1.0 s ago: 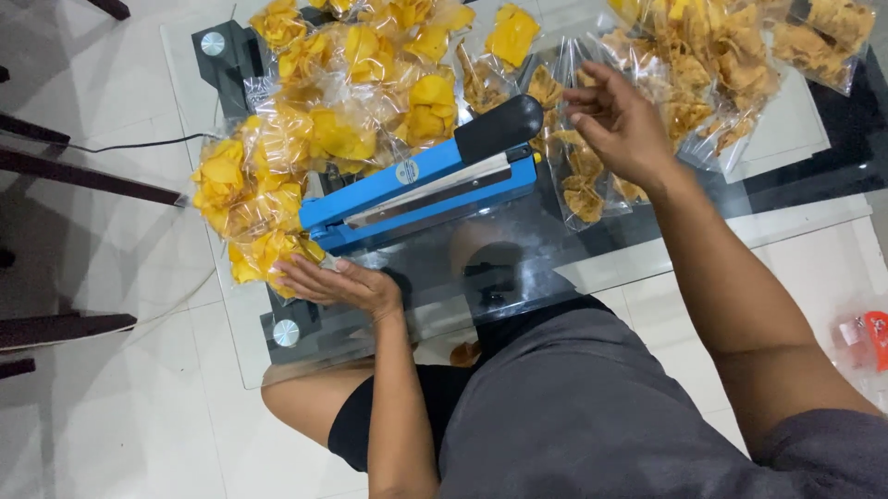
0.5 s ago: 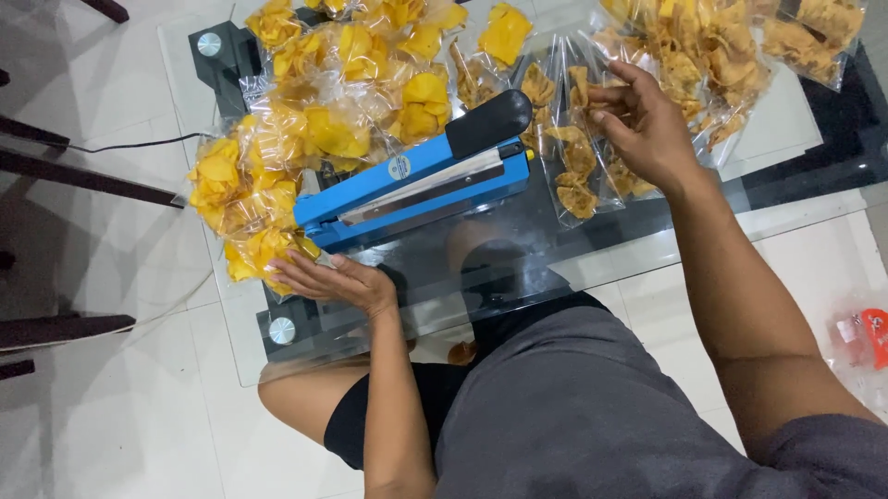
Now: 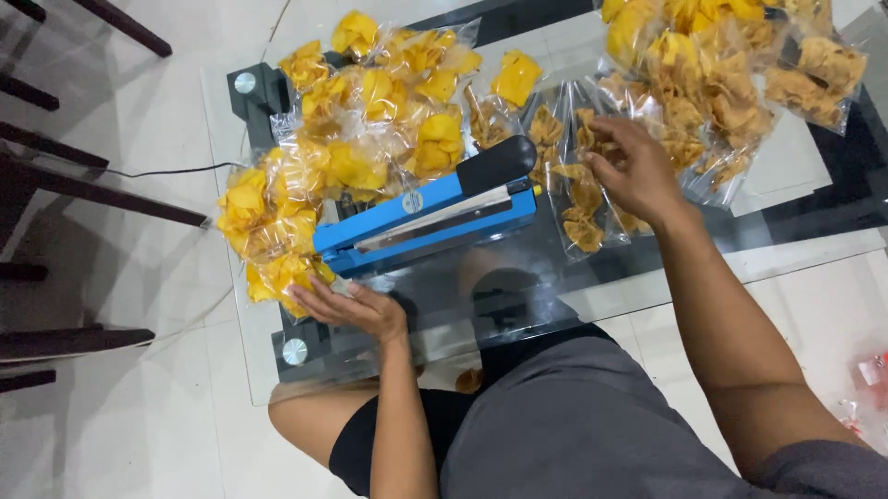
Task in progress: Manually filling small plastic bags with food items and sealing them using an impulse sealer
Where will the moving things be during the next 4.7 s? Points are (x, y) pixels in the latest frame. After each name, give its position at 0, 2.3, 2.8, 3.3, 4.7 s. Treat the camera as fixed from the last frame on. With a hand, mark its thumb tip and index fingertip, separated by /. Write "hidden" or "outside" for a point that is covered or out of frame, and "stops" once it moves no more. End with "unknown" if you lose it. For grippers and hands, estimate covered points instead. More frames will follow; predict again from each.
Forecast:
clear plastic bag of yellow chips: hidden hidden hidden (487, 240) (387, 306)
left hand: (346, 286)/(308, 276) (366, 270)/(314, 273) (365, 298)/(313, 297) (521, 327)/(464, 227) (319, 348)/(321, 331)

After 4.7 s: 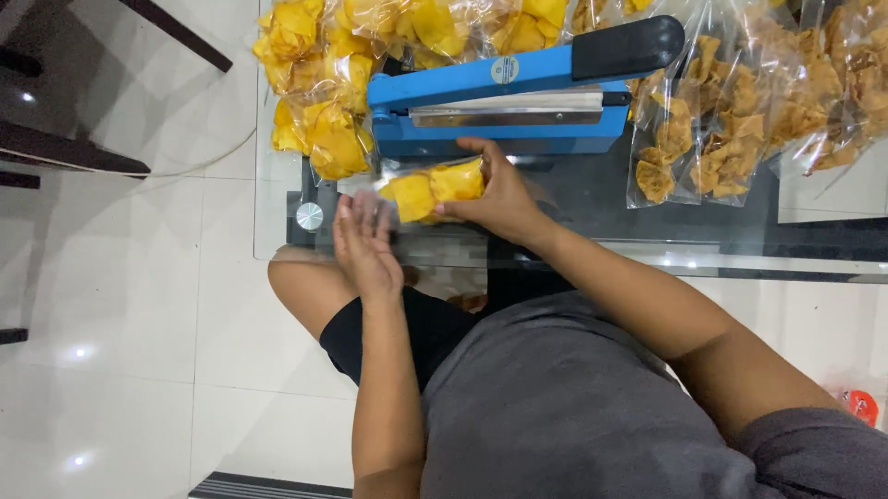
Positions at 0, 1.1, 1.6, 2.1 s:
clear plastic bag of yellow chips: (427, 189) (397, 192) (409, 190) (414, 190)
right hand: (441, 212)/(464, 142) (417, 209)/(423, 140) (441, 201)/(456, 156) (446, 193)/(461, 166)

